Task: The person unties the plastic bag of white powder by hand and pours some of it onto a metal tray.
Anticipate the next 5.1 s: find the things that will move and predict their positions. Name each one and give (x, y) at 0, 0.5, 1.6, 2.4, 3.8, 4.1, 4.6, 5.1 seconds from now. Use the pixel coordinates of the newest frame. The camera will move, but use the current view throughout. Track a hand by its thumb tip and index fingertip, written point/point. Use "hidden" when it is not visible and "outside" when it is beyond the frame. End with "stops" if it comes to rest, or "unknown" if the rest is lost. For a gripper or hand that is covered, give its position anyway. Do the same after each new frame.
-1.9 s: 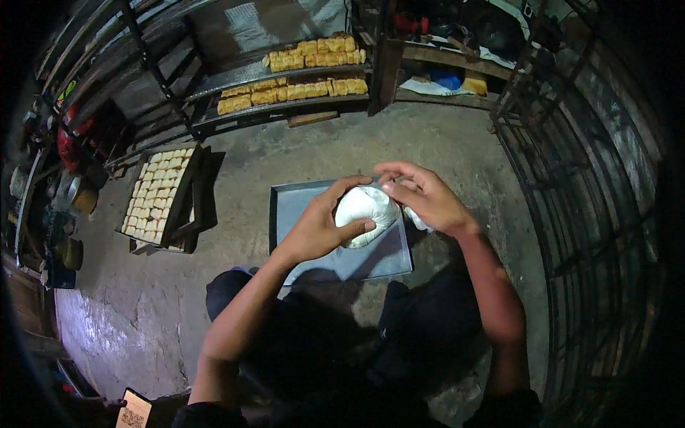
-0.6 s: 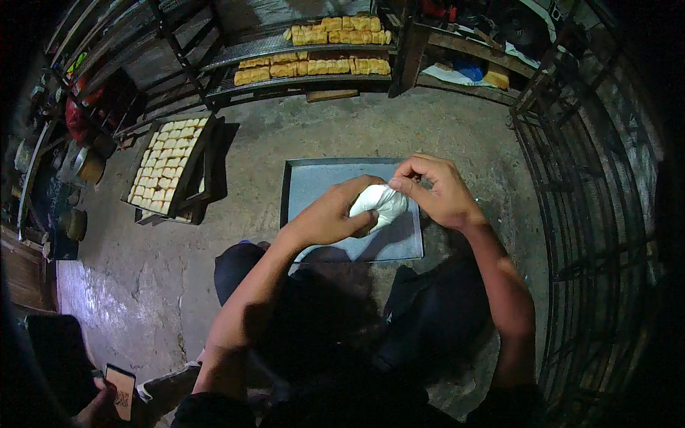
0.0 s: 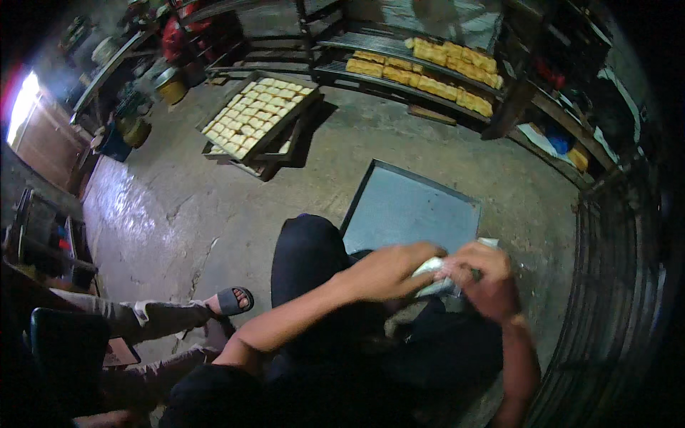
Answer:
knotted plastic bag of white powder: (433, 275) (370, 404) (409, 384) (506, 293) stops
plastic bag of white powder: (488, 244) (488, 244) (488, 244) (488, 244) (483, 251) (492, 261) stops
left hand: (438, 276)/(440, 258) (366, 405)/(375, 391) (399, 387)/(401, 372) (401, 358)/(411, 340) (394, 340)/(401, 328) (397, 337)/(402, 325) (388, 337)/(394, 327) (406, 331)/(413, 321)
right hand: (449, 271)/(447, 268) (385, 403)/(378, 397) (407, 389)/(416, 385) (517, 286)/(517, 292) (477, 260)/(488, 266) (480, 266)/(488, 267) (506, 275)/(511, 271) (515, 278)/(526, 265)

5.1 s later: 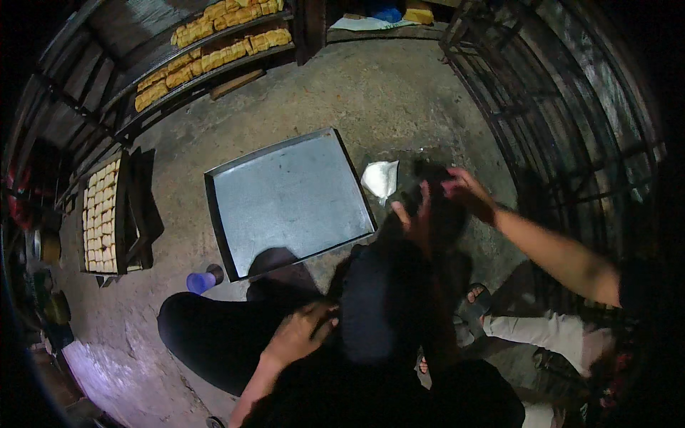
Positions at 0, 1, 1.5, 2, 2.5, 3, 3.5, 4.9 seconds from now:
knotted plastic bag of white powder: (377, 177) (394, 167) (379, 234) (347, 337) (351, 346) (332, 321) (313, 348) (301, 316)
left hand: (333, 323)/(333, 308) (337, 285)/(336, 272) (357, 251)/(350, 246) (331, 317)/(330, 307) (318, 336)/(299, 312) (307, 320)/(308, 300) (304, 340)/(301, 325) (295, 312)/(287, 306)
right hand: (417, 178)/(420, 155) (393, 178)/(403, 159) (401, 244)/(394, 232) (362, 332)/(347, 295) (338, 335)/(343, 317) (326, 313)/(324, 304) (325, 332)/(316, 328) (311, 302)/(303, 288)

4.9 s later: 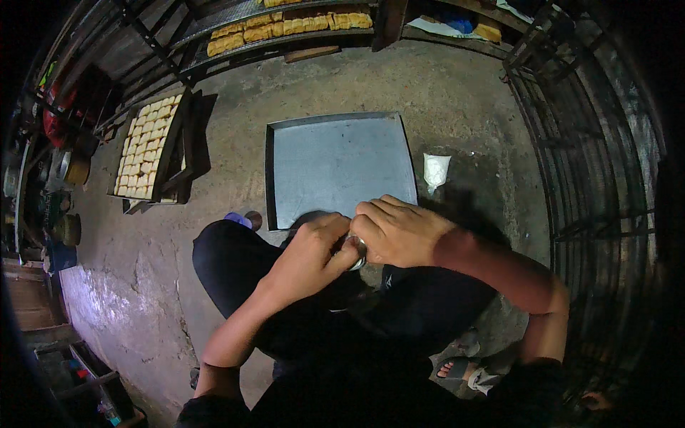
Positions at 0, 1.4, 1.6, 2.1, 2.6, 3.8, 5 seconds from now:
knotted plastic bag of white powder: (358, 255) (361, 251) (364, 258) (360, 245) (362, 241) (346, 262) (348, 266)
left hand: (356, 247)/(347, 241) (337, 225)/(331, 209) (346, 238)/(347, 219) (343, 229)/(348, 218) (348, 236)/(342, 227) (345, 247)/(342, 235) (350, 250)/(346, 243)

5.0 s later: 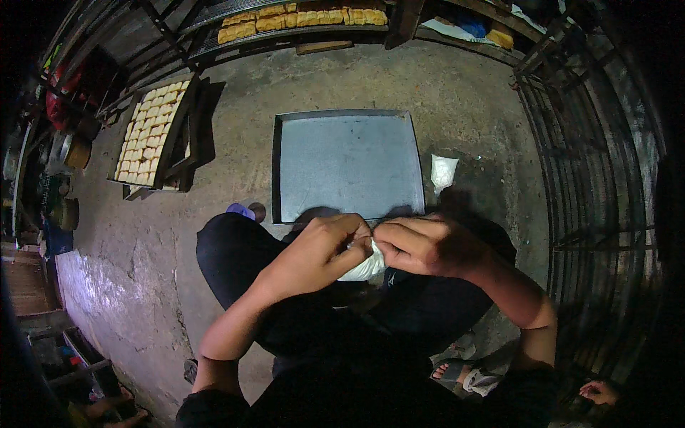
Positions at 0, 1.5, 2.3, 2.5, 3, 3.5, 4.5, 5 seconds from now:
knotted plastic bag of white powder: (364, 264) (376, 258) (375, 249) (383, 268) (378, 254) (375, 229) (377, 240) (378, 237)
left hand: (368, 248)/(363, 241) (370, 245)/(364, 235) (370, 242)/(363, 233) (371, 241)/(365, 234) (365, 231)/(367, 226) (360, 214)/(359, 205) (357, 227)/(361, 210) (361, 227)/(359, 214)
right hand: (386, 245)/(386, 238) (378, 248)/(382, 233) (376, 250)/(386, 229) (374, 253)/(382, 228) (377, 233)/(382, 217) (373, 225)/(378, 212) (379, 234)/(380, 226) (380, 227)/(378, 215)

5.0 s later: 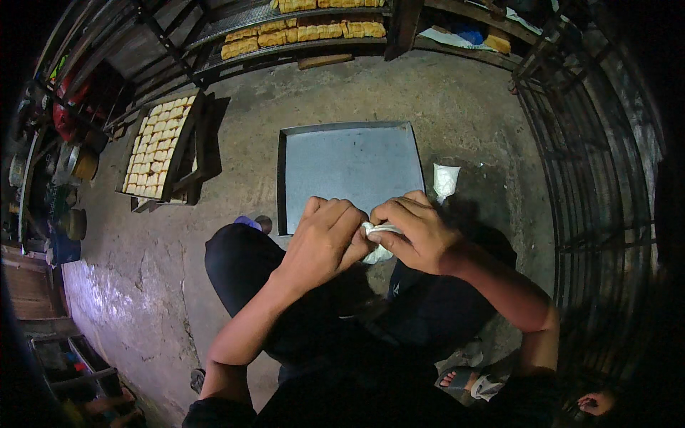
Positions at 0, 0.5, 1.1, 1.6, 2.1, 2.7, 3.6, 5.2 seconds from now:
knotted plastic bag of white powder: (378, 246) (367, 257) (374, 252) (366, 241) (366, 215) (361, 209) (360, 204) (361, 214)
left hand: (361, 237)/(358, 225) (365, 241)/(356, 237) (363, 240)/(357, 235) (355, 225)/(347, 222) (355, 209)/(347, 205) (354, 203)/(351, 198) (355, 188)/(355, 177) (357, 194)/(354, 181)
right hand: (378, 236)/(376, 224) (382, 236)/(382, 228) (380, 238)/(378, 227) (370, 225)/(373, 211) (370, 208)/(372, 192) (367, 208)/(369, 187) (358, 194)/(369, 172) (357, 197)/(367, 178)

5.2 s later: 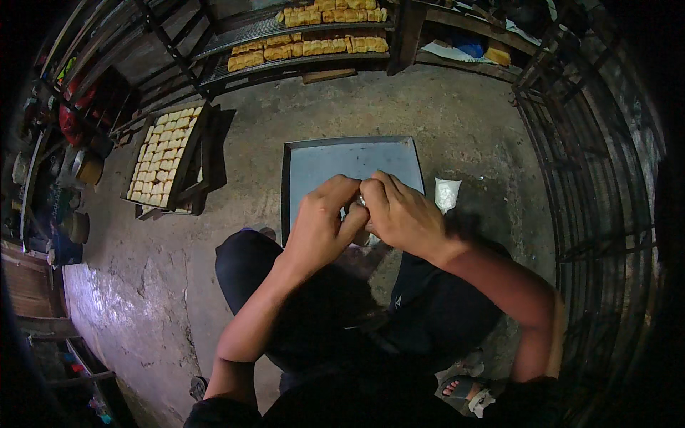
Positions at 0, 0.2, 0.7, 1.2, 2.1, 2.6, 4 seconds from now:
knotted plastic bag of white powder: (364, 227) (370, 228) (365, 254) (362, 259) (398, 294) (366, 265) (372, 242)
left hand: (361, 208)/(358, 195) (362, 204)/(362, 190) (357, 240)/(364, 222) (351, 247)/(356, 230) (368, 269)/(370, 248) (363, 252)/(351, 233) (356, 213)/(362, 205)
right hand: (360, 211)/(370, 192) (368, 206)/(375, 187) (379, 239)/(380, 225) (379, 245)/(375, 220) (385, 254)/(375, 265) (372, 253)/(369, 237) (375, 227)/(376, 221)

